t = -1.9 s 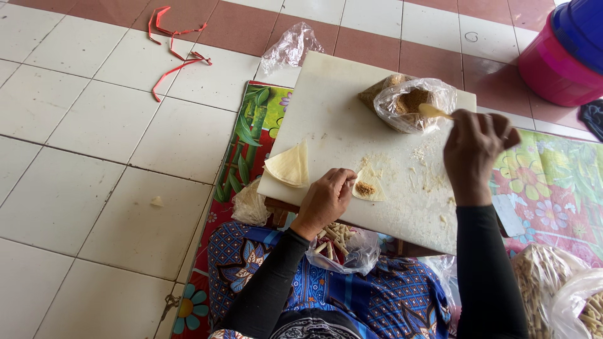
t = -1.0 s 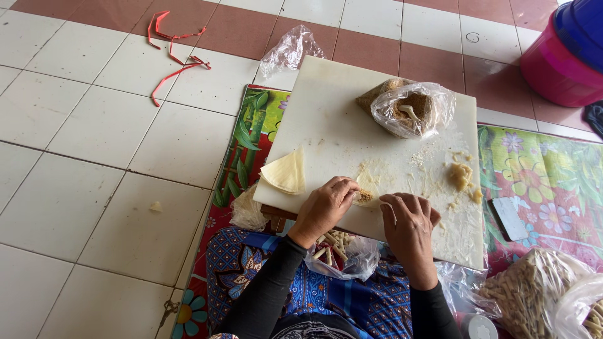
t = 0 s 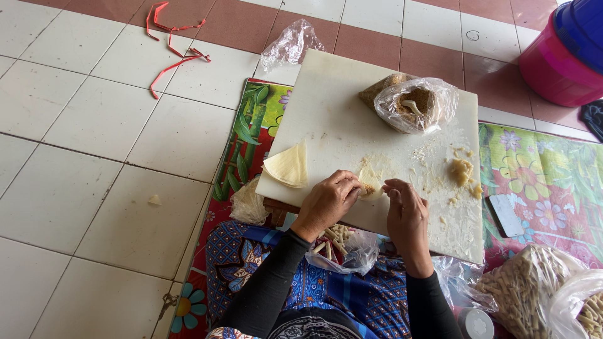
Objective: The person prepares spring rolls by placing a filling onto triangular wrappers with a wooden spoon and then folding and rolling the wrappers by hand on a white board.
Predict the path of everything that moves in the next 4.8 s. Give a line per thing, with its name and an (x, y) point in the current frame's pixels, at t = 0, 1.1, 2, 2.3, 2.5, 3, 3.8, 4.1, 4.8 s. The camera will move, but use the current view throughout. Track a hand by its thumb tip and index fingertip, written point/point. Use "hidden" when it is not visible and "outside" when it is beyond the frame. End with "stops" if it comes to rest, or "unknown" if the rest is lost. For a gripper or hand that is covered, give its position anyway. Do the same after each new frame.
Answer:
triangular spring roll wrapper: (370, 186) (366, 181) (363, 182) (365, 181) (366, 178) (367, 181) (366, 175) stops
left hand: (358, 191)/(356, 187) (359, 197)/(358, 185) (354, 183)/(356, 180) (358, 180)/(359, 176) (359, 179)/(359, 174) (356, 182)/(360, 178) (354, 176)/(361, 174) (356, 177)/(356, 172) (357, 175)/(360, 169)
right hand: (393, 191)/(388, 184) (370, 203)/(367, 190) (371, 189)/(368, 185) (371, 188)/(369, 183) (373, 186)/(372, 179) (370, 188)/(368, 183) (371, 185)/(369, 183) (369, 186)/(369, 181) (371, 181)/(369, 177)

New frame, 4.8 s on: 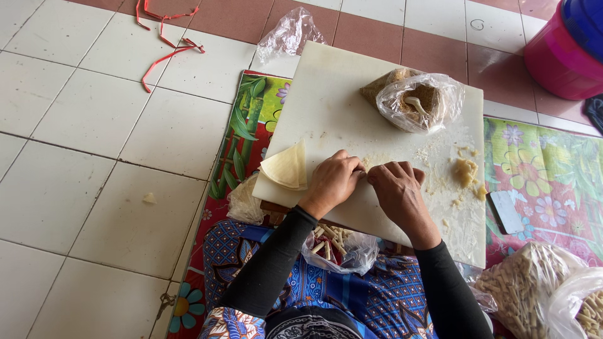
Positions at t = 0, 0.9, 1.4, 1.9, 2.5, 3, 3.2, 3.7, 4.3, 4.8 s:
triangular spring roll wrapper: (366, 169) (366, 185) (369, 171) (371, 172) (371, 196) hidden hidden hidden hidden hidden
triangular spring roll wrapper: hidden hidden hidden hidden hidden (289, 163) (290, 165) (383, 184) (360, 193) (362, 191)
left hand: (357, 173)/(361, 167) (358, 185)/(359, 181) (352, 176)/(357, 163) (358, 182)/(364, 164) (369, 195)/(364, 181) (273, 164)/(266, 158) (276, 162)/(272, 160) (374, 168)/(369, 166) (348, 177)/(341, 179) (351, 183)/(341, 184)
right hand: (372, 180)/(370, 175) (375, 198)/(368, 185) (395, 184)/(375, 158) (380, 178)/(376, 164) (376, 200)/(377, 194) (357, 248)/(360, 231) (383, 256)/(385, 244) (463, 210)/(459, 191) (445, 192)/(432, 183) (383, 201)/(367, 174)

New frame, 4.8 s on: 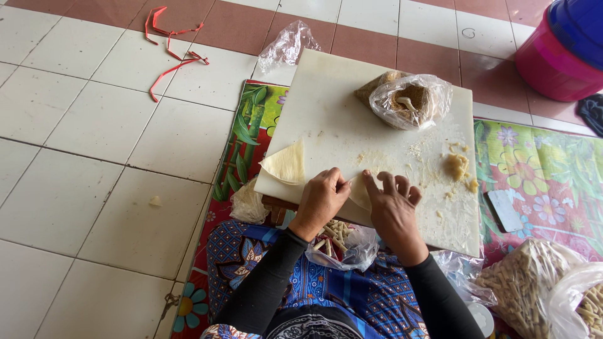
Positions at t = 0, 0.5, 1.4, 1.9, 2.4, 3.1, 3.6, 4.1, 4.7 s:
small wooden spoon: (407, 104) (407, 104) (407, 104) (421, 104) (432, 106) (391, 188) (384, 200) (459, 132) (409, 106)
right hand: (380, 200)/(364, 174) (390, 200)/(367, 179) (423, 130)/(430, 111) (440, 99)/(433, 102) (456, 111)/(450, 108) (420, 192)/(415, 186) (407, 208)/(402, 206) (492, 151)/(488, 147) (428, 164)/(439, 153)

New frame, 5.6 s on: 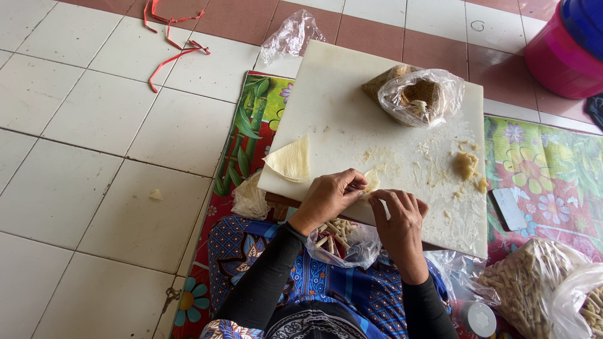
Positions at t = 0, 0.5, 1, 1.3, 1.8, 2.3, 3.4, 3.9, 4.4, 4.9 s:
triangular spring roll wrapper: (370, 185) (370, 183) (370, 181) (371, 180) (369, 183) (371, 179) (369, 176) (363, 172) (365, 160) (369, 162)
left hand: (364, 191)/(363, 183) (359, 197)/(362, 189) (358, 203)/(362, 191) (359, 195)/(364, 189) (363, 185)/(361, 180) (359, 187)/(362, 185) (363, 182)/(361, 177) (355, 171)/(358, 165) stops
right hand: (372, 200)/(375, 194) (368, 208)/(366, 194) (374, 207)/(368, 192) (372, 199)/(370, 191) (372, 193)/(373, 187) (371, 193)/(369, 187) (371, 187)/(368, 182) (372, 181)/(368, 175) (392, 179)/(373, 150) (374, 166)/(375, 158)

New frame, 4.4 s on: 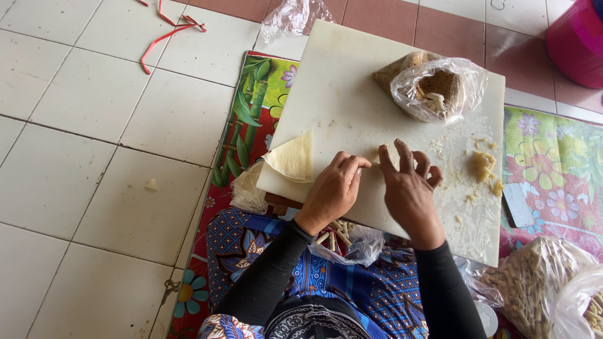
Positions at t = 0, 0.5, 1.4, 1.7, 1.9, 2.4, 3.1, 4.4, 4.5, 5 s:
triangular spring roll wrapper: hidden hidden (292, 160) (305, 161) (379, 191) (369, 180) (360, 185) (360, 196) (362, 196) (368, 199)
left hand: (358, 171)/(365, 164) (359, 171)/(365, 163) (276, 161)/(268, 154) (307, 163)/(300, 157) (383, 177)/(379, 169) (361, 173)/(357, 167) (370, 212)/(373, 200) (343, 182)/(345, 177) (344, 187)/(344, 187) (357, 205)/(351, 201)
right hand: (400, 181)/(382, 150) (382, 168)/(384, 159) (348, 249)/(349, 231) (388, 265)/(387, 252) (464, 223)/(463, 215) (465, 196)/(471, 183) (460, 190)/(464, 182) (472, 178)/(459, 150) (470, 173)/(454, 150) (480, 186)/(469, 172)

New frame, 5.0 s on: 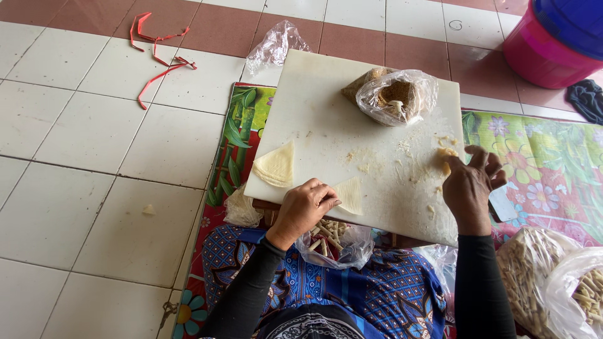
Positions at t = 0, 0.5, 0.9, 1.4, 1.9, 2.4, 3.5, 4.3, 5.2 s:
small wooden spoon: (396, 105) (396, 105) (396, 105) (396, 105) (394, 107) (403, 102) (385, 187) (385, 200) (393, 102)
right hand: (454, 176)/(442, 165) (371, 195)/(350, 177) (387, 195)/(360, 179) (397, 196)/(363, 189) (397, 108)/(400, 102) (418, 94)/(413, 102) (409, 189)/(404, 185) (400, 210)/(400, 204) (393, 200)/(388, 194)

